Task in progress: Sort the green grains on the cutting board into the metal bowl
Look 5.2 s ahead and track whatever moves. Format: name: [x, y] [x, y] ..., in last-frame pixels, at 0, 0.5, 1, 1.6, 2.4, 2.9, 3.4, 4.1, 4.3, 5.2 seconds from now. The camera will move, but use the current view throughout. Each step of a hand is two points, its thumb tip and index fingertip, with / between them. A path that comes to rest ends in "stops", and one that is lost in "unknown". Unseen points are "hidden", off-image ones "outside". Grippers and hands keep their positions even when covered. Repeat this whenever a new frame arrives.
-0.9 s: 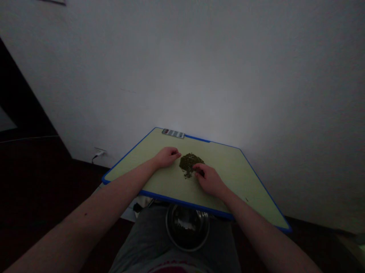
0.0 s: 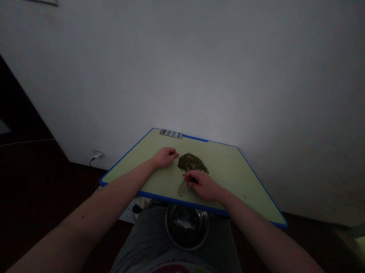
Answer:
clear plastic scraper: [185, 187] [186, 191] [191, 194] [197, 174] [190, 183] [195, 194] [198, 196] [196, 174] stops
right hand: [191, 184]/[185, 181] [192, 187]/[186, 185] [198, 191]/[192, 189] [203, 172]/[199, 168] [198, 182]/[192, 178] [203, 191]/[198, 187] [206, 194]/[201, 191] [203, 172]/[198, 168] stops

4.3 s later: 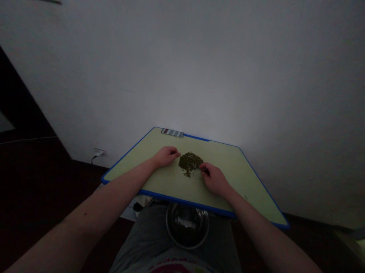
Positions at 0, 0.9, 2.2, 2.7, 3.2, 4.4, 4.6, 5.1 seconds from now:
clear plastic scraper: [197, 174] [198, 174] [193, 187] [190, 193] [196, 195] [191, 195] [194, 186] [189, 180]
right hand: [204, 173]/[199, 169] [204, 172]/[199, 168] [202, 185]/[196, 182] [199, 189]/[192, 185] [204, 193]/[198, 188] [200, 193]/[193, 190] [203, 186]/[197, 182] [196, 179]/[190, 175]

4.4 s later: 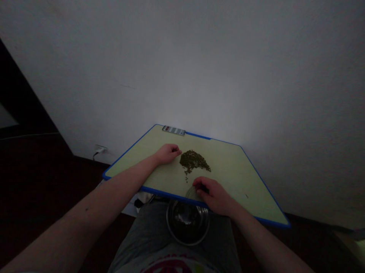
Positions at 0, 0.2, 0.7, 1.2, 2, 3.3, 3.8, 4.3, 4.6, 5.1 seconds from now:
clear plastic scraper: [192, 193] [195, 183] [190, 178] [193, 191] [193, 175] [197, 176] [187, 179] [191, 190] [193, 192] [195, 175]
right hand: [201, 191]/[194, 187] [204, 184]/[198, 180] [197, 177]/[192, 173] [202, 189]/[195, 185] [199, 175]/[195, 169] [205, 175]/[200, 170] [195, 178]/[189, 175] [200, 188]/[193, 184] [202, 190]/[196, 185] [203, 175]/[198, 170]

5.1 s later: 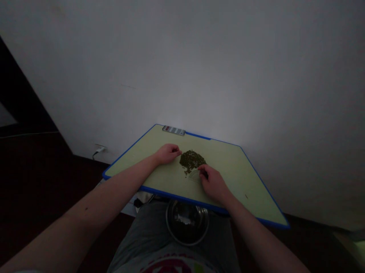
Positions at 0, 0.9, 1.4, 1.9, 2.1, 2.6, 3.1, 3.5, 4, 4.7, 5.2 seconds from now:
clear plastic scraper: [195, 175] [189, 189] [196, 189] [196, 172] [193, 173] [187, 185] [193, 191] [197, 174] [193, 171] [188, 183] [191, 188]
right hand: [203, 175]/[198, 170] [198, 186]/[191, 182] [204, 187]/[199, 183] [202, 172]/[198, 167] [199, 172]/[194, 167] [196, 184]/[190, 179] [202, 189]/[196, 184] [204, 174]/[200, 168] [199, 171]/[194, 164] [197, 181]/[191, 177] [200, 188]/[193, 183]

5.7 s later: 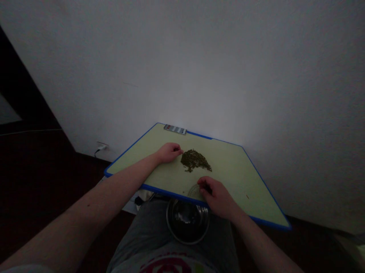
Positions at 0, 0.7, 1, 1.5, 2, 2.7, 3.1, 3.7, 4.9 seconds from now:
clear plastic scraper: [196, 191] [187, 187] [192, 190] [202, 180] [197, 172] [194, 169] [190, 171] [194, 175] [207, 179]
right hand: [204, 190]/[198, 185] [195, 185]/[189, 181] [201, 189]/[195, 184] [210, 180]/[206, 174] [203, 171]/[198, 165] [198, 168]/[194, 162] [197, 171]/[192, 165] [200, 174]/[196, 168] [211, 176]/[209, 170]

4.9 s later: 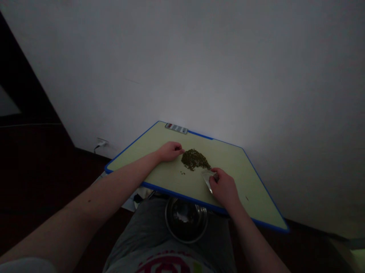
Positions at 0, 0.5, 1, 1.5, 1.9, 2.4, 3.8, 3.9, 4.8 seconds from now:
clear plastic scraper: [208, 180] [199, 175] [205, 180] [208, 178] [214, 177] [199, 174] [192, 183] [193, 183] [194, 191]
right hand: [213, 176]/[211, 170] [204, 176]/[201, 170] [210, 176]/[207, 170] [210, 174]/[208, 169] [218, 175]/[216, 170] [207, 176]/[204, 170] [201, 182]/[194, 175] [202, 183]/[195, 176] [205, 190]/[197, 184]

